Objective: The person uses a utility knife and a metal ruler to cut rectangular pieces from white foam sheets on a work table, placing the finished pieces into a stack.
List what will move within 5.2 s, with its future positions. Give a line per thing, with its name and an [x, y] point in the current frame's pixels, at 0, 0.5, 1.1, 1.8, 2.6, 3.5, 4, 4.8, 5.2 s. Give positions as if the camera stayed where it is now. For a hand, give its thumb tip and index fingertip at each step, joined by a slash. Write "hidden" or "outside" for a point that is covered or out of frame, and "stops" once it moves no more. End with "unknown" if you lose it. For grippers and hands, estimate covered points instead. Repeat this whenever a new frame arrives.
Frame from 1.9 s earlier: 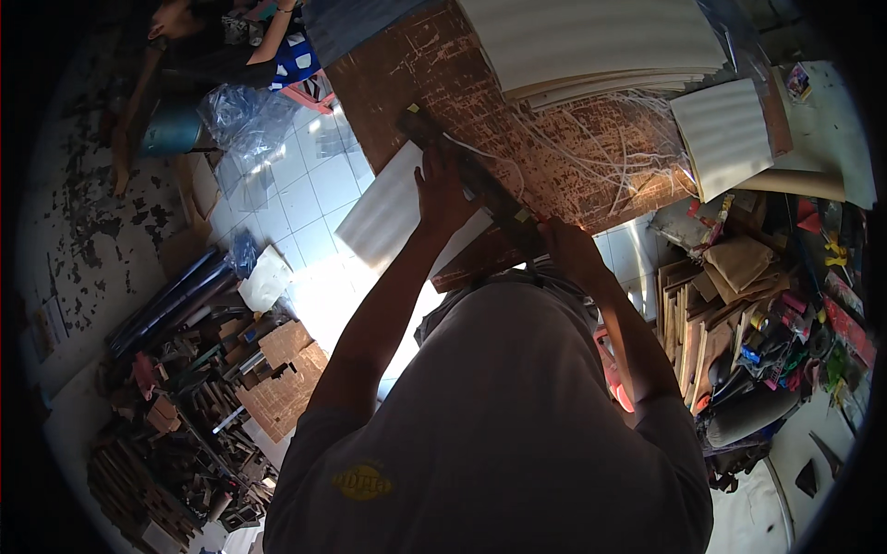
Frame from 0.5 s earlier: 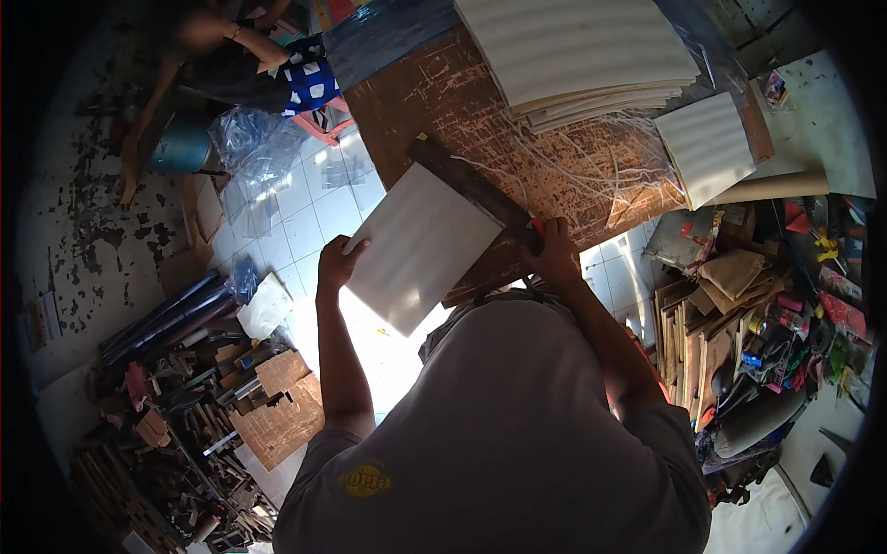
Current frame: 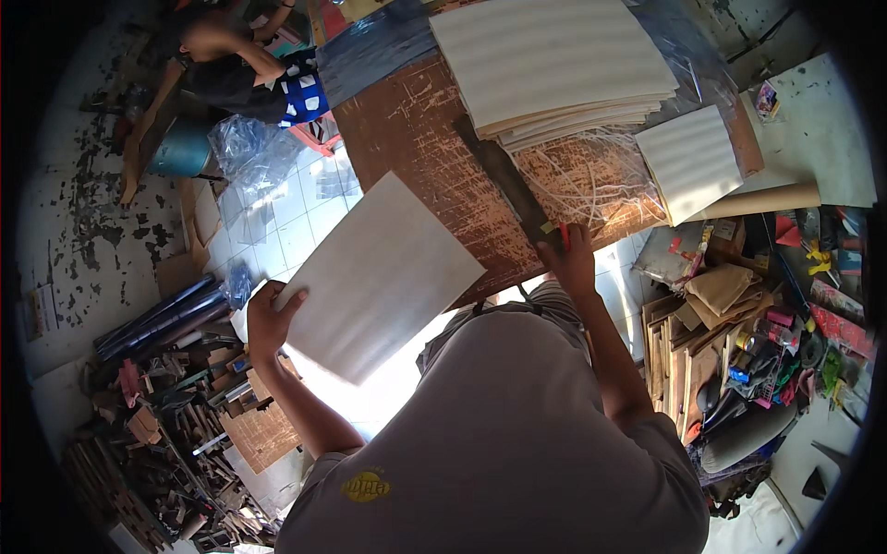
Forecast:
white foam sheet with brown backing: [380, 277] [665, 211] [692, 159] stops
white foam sheet with brown backing: [547, 58] [547, 58] [547, 58] [439, 85] [419, 250] [398, 261] stops
dark metal ruler: [507, 184] [526, 179] [526, 179] [528, 196] [476, 206] [437, 215] stops
red utility knife: [564, 233] [744, 209] [701, 179] [546, 232] [537, 259] [492, 272] [493, 270] [499, 271] [514, 223]
left hand: [306, 292]/[292, 296] [623, 186]/[610, 174] [556, 114]/[549, 89] [290, 148]/[285, 150] [363, 239]/[342, 225] [449, 224]/[424, 189] [463, 239]/[421, 190] stops
right hand: [546, 242]/[565, 226] [719, 210]/[729, 218] [682, 182]/[702, 173] [538, 250]/[551, 230] [531, 278]/[543, 252] [487, 285]/[498, 260] [488, 283]/[499, 256] [490, 277]/[503, 254] [504, 230]/[518, 224]

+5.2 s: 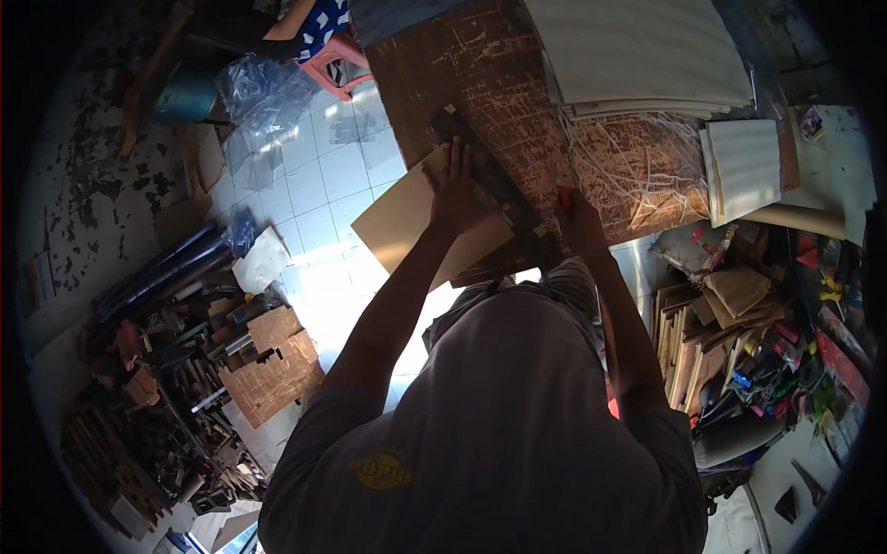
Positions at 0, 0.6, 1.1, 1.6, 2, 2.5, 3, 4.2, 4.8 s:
red utility knife: [563, 195] [484, 144] [479, 140] [535, 214] [562, 249] [482, 139] [484, 139] [482, 138] [536, 210]
right hand: [553, 202]/[566, 197] [485, 140]/[490, 145] [480, 139]/[484, 143] [534, 214]/[540, 216] [560, 247]/[568, 246] [479, 135]/[484, 141] [484, 144]/[490, 149] [479, 134]/[487, 140] [534, 216]/[540, 209]

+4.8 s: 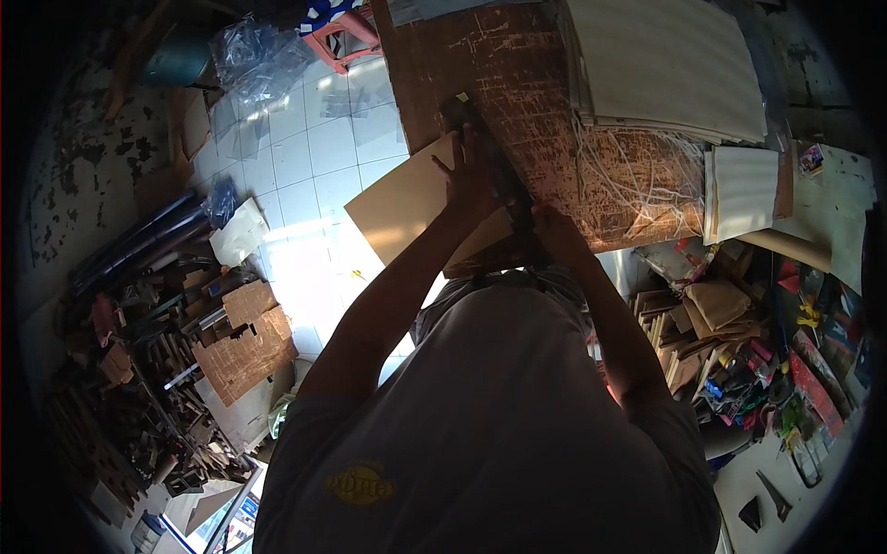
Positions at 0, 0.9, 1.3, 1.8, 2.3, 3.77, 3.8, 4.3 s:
white foam sheet with brown backing: [423, 208] [431, 208] [408, 173] [449, 178] [431, 185] stops
dark metal ruler: [496, 177] [494, 170] [552, 181] [560, 193] [507, 161] stops
red utility knife: [535, 208] [535, 222] [594, 249] [596, 262] [541, 212] [495, 113] [495, 112] [528, 169]
left hand: [510, 203]/[479, 137] [424, 185]/[395, 160] [361, 189]/[345, 186] [471, 244]/[459, 212] [502, 158]/[482, 115] [511, 188]/[479, 114] stops
right hand: [533, 214]/[538, 207] [518, 248]/[543, 220] [567, 267]/[594, 247] [574, 275]/[596, 260] [525, 236]/[552, 205] [499, 112]/[498, 110] [497, 112]/[496, 109] [525, 174]/[532, 173]

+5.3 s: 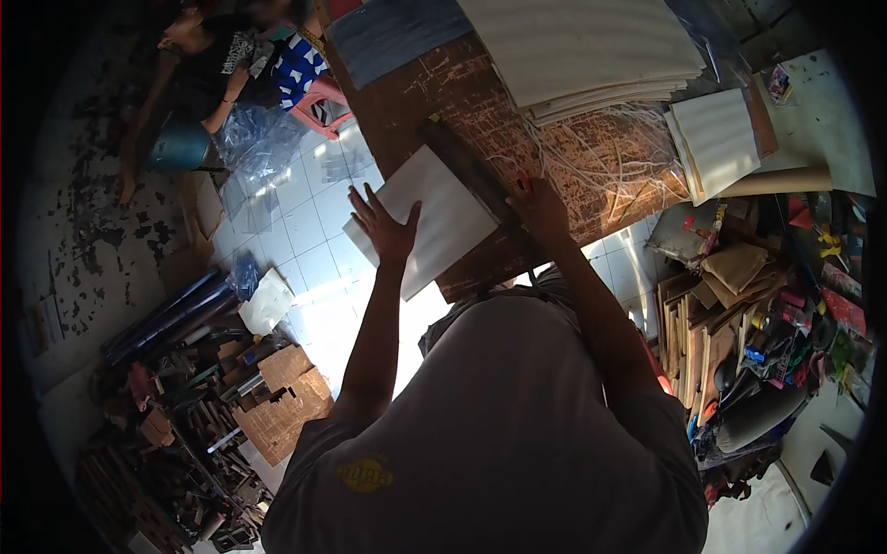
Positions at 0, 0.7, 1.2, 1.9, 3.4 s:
white foam sheet with brown backing: [423, 219] [418, 222] [410, 226] [410, 224] [747, 150]
dark metal ruler: [481, 184] [479, 187] [476, 181] [480, 183] [603, 170]
red utility knife: [524, 186] [532, 218] [529, 220] [540, 232] [646, 242]
left hand: [422, 205]/[363, 185] [457, 227]/[425, 193] [513, 232]/[480, 178] [511, 232]/[480, 177] [705, 130]/[690, 129]
right hand: [509, 201]/[527, 185] [533, 219]/[544, 224] [528, 224]/[540, 228] [539, 238]/[552, 240] [644, 251]/[649, 249]

